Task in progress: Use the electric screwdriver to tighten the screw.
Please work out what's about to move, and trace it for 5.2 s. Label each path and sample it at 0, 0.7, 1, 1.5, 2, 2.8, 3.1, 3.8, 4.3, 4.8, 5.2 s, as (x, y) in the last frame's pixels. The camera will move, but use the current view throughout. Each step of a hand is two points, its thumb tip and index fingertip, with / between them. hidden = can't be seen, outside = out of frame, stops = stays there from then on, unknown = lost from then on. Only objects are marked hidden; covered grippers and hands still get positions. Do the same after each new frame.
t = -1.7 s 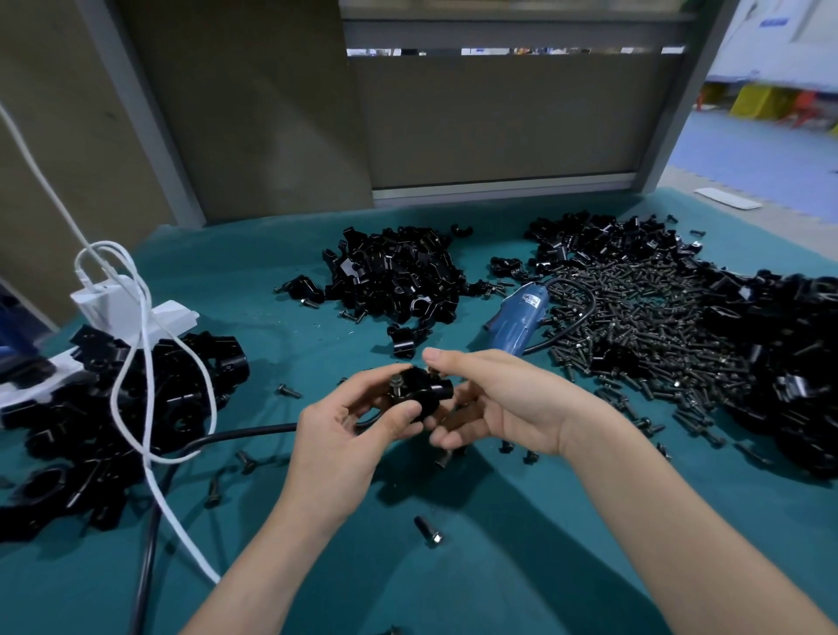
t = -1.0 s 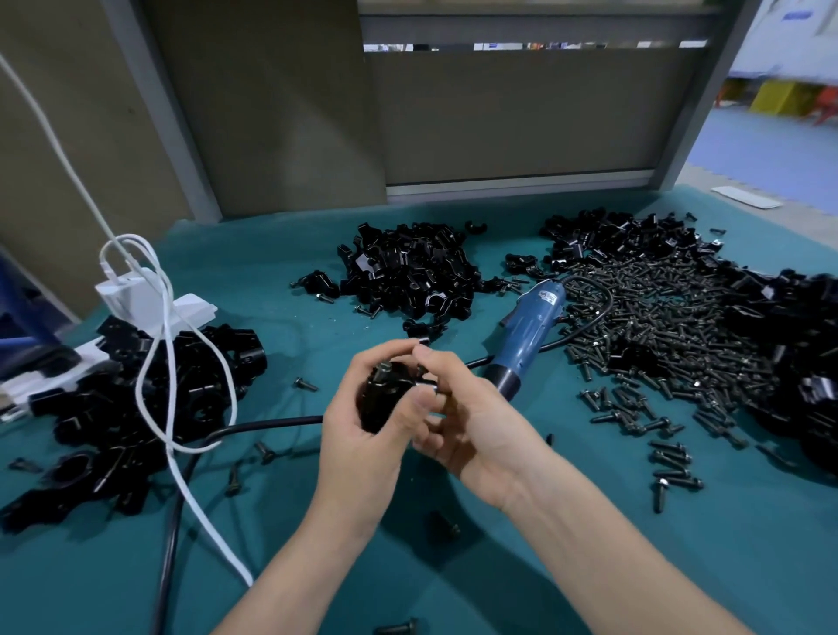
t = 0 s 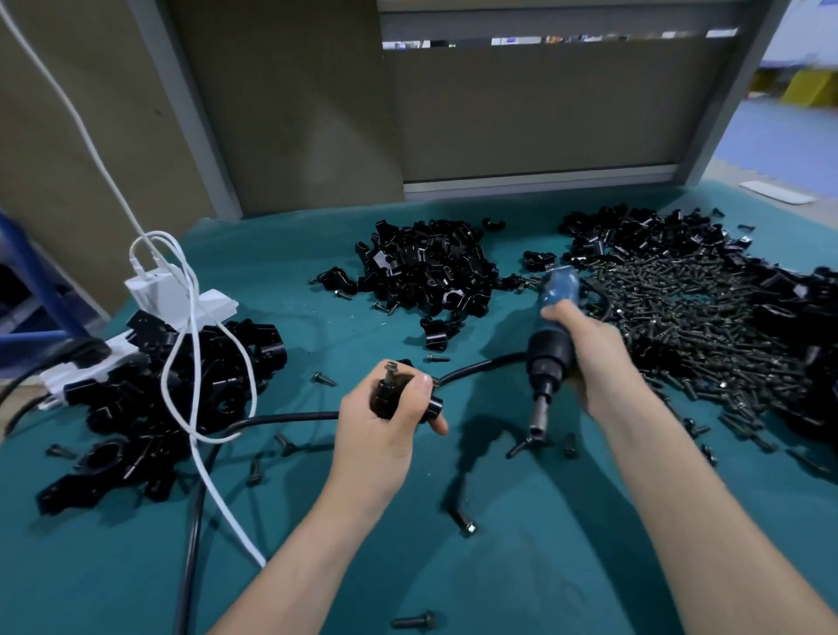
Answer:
blue electric screwdriver: (554, 327) (589, 339) (606, 345) (604, 346) (603, 346) (596, 348) (591, 348) (595, 342) (621, 331) (649, 333) (622, 337)
black plastic clamp with screws: (399, 398) (433, 431) (438, 438) (446, 446) stops
left hand: (427, 379)/(427, 396) (469, 434)/(450, 446) (476, 443)/(451, 456) (481, 455)/(450, 463) (481, 454)/(447, 464) (484, 455)/(458, 465) (482, 453)/(446, 461) (480, 435)/(466, 471) unknown
right hand: (533, 311)/(544, 319) (605, 281)/(574, 278) (623, 293)/(608, 300) (619, 293)/(606, 303) (619, 294)/(608, 304) (609, 297)/(602, 306) (603, 297)/(598, 307) (607, 290)/(597, 296) (644, 279)/(628, 274) (687, 286)/(660, 277) (648, 287)/(629, 283)

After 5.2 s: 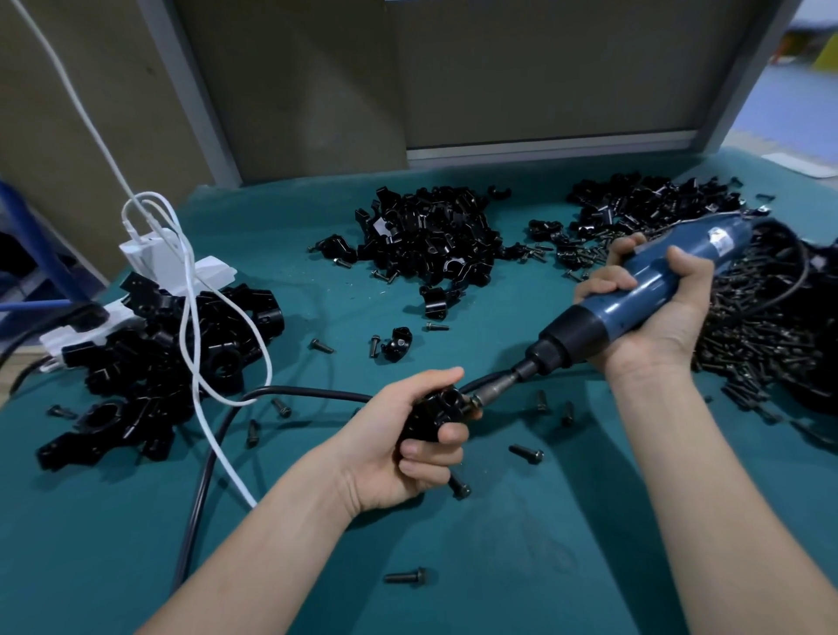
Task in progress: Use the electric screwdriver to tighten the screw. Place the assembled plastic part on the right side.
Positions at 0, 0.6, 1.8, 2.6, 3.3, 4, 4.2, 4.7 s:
blue electric screwdriver: (626, 301) (616, 302) (602, 309) (601, 309) (602, 314) (553, 344) (554, 343) (557, 351)
black plastic clamp with screws: (436, 412) (441, 409) (435, 408) (436, 403) (403, 379) hidden hidden hidden
small black plastic clamp half: (435, 302) (435, 302) (435, 302) (435, 302) (435, 302) (435, 302) (454, 292) (461, 300)
left hand: (469, 378)/(474, 418) (473, 381)/(458, 408) (466, 377)/(455, 405) (464, 377)/(474, 407) (434, 352)/(437, 379) (447, 303)/(443, 272) (461, 288)/(452, 282) (529, 193)/(528, 194)
right hand: (656, 249)/(636, 246) (639, 252)/(631, 253) (627, 256)/(612, 256) (628, 256)/(612, 257) (627, 261)/(602, 267) (575, 289)/(609, 294) (577, 298)/(650, 282) (591, 300)/(610, 271)

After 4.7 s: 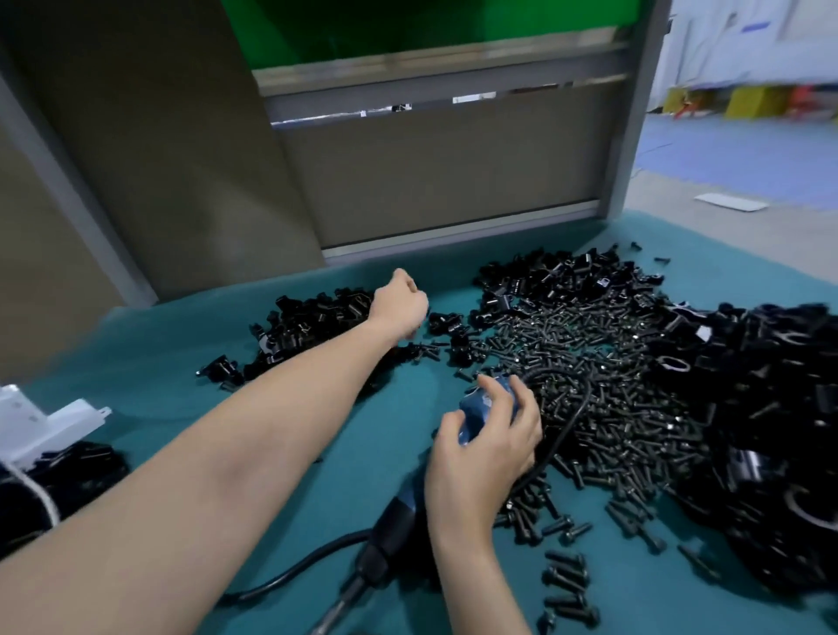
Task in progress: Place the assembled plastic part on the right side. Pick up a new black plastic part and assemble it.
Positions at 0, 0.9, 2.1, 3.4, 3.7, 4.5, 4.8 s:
black plastic clamp body: hidden (329, 411) (310, 477) (319, 481) (322, 482) stops
small black plastic clamp half: (326, 430) (318, 465) (268, 509) hidden hidden hidden hidden
left hand: (413, 294)/(414, 294) (341, 419)/(361, 433) (315, 494)/(310, 456) (307, 499)/(309, 477) (312, 504)/(312, 473) (322, 504)/(311, 475) (325, 504)/(316, 481)
right hand: (460, 416)/(475, 381) (315, 427)/(324, 389) (300, 491)/(298, 460) (322, 505)/(317, 461) (328, 503)/(324, 463) (503, 338)/(497, 338) (484, 351)/(485, 344)

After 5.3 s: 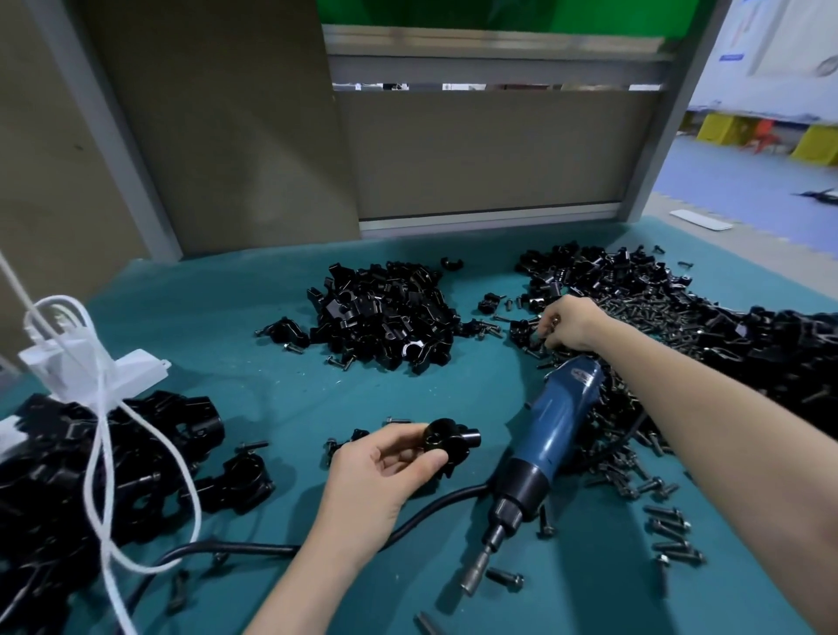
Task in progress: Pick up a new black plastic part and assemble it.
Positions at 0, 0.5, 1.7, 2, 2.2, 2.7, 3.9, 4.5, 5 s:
dark metal screw: hidden (553, 313) (427, 431) stops
right hand: (547, 343)/(542, 337) (566, 317)/(558, 321) (417, 415)/(425, 421) (410, 430)/(427, 433) (403, 434)/(427, 432) (509, 304)/(496, 301) (499, 311)/(486, 315) (516, 313)/(499, 316) (470, 340)/(455, 340)

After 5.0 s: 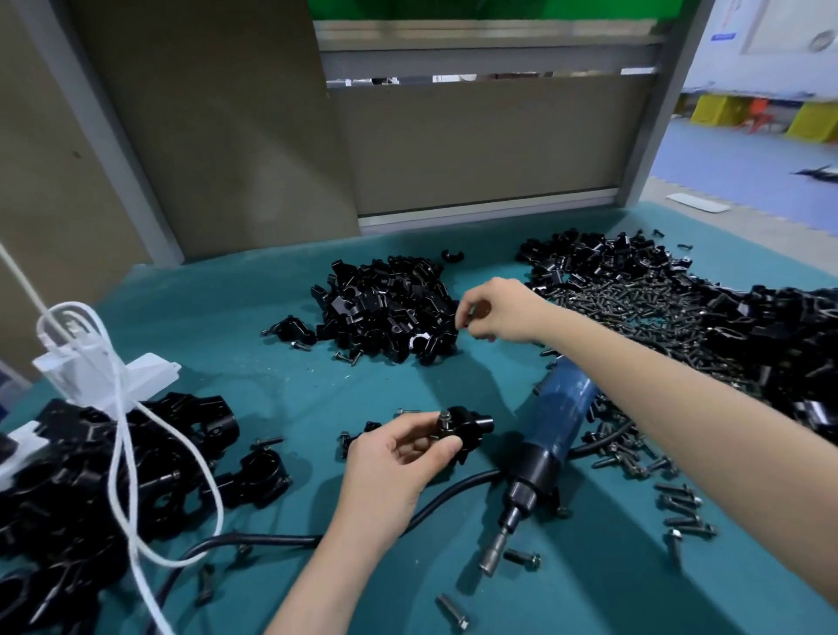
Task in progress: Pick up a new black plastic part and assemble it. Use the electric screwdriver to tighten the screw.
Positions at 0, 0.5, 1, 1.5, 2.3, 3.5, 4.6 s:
blue electric screwdriver: (550, 427) (550, 427) (550, 427) (550, 427) (550, 427) (546, 422) (559, 312)
black plastic clamp body: (462, 427) (463, 427) (464, 427) (466, 428) (461, 414) (411, 447) (426, 460)
dark metal screw: (445, 420) (446, 421) (447, 421) (449, 421) (444, 405) (399, 425) (433, 434)
dark metal screw: (462, 326) (474, 405) (469, 403) (472, 410) (472, 392) (434, 423) hidden
left hand: (458, 444)/(461, 421) (457, 442)/(461, 420) (458, 443)/(459, 422) (460, 443)/(465, 421) (464, 428)/(454, 397) (434, 426)/(434, 437) (463, 454)/(454, 460)
right hand: (476, 330)/(461, 330) (470, 394)/(463, 390) (471, 393)/(466, 391) (471, 403)/(464, 410) (466, 389)/(467, 402) (531, 390)/(564, 402) (573, 250)/(568, 258)

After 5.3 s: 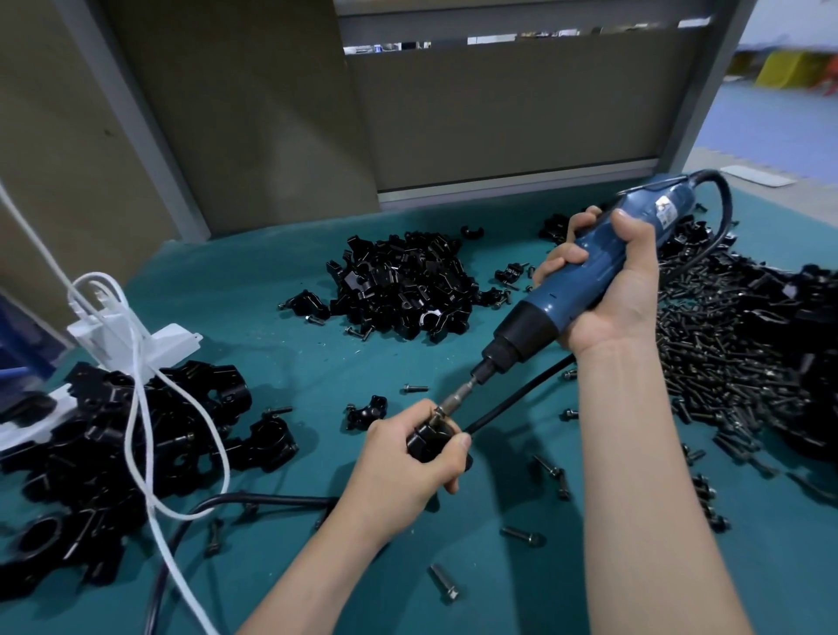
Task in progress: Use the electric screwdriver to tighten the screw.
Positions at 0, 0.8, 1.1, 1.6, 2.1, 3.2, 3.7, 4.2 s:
blue electric screwdriver: (574, 285) (570, 285) (566, 286) (560, 288) (559, 288) (617, 295) (591, 265) (571, 271)
black plastic clamp body: (428, 440) (425, 439) (426, 439) (424, 438) (424, 438) (402, 453) (402, 426) (404, 432)
left hand: (469, 441)/(459, 449) (468, 439)/(456, 450) (467, 439)/(457, 448) (465, 438)/(457, 449) (466, 435)/(459, 448) (434, 418)/(437, 461) (424, 387)/(413, 429) (425, 393)/(405, 437)
right hand: (605, 214)/(592, 215) (602, 214)/(588, 212) (616, 217)/(585, 206) (608, 218)/(580, 209) (609, 225)/(578, 210) (676, 208)/(645, 190) (625, 191)/(609, 195) (601, 191)/(586, 196)

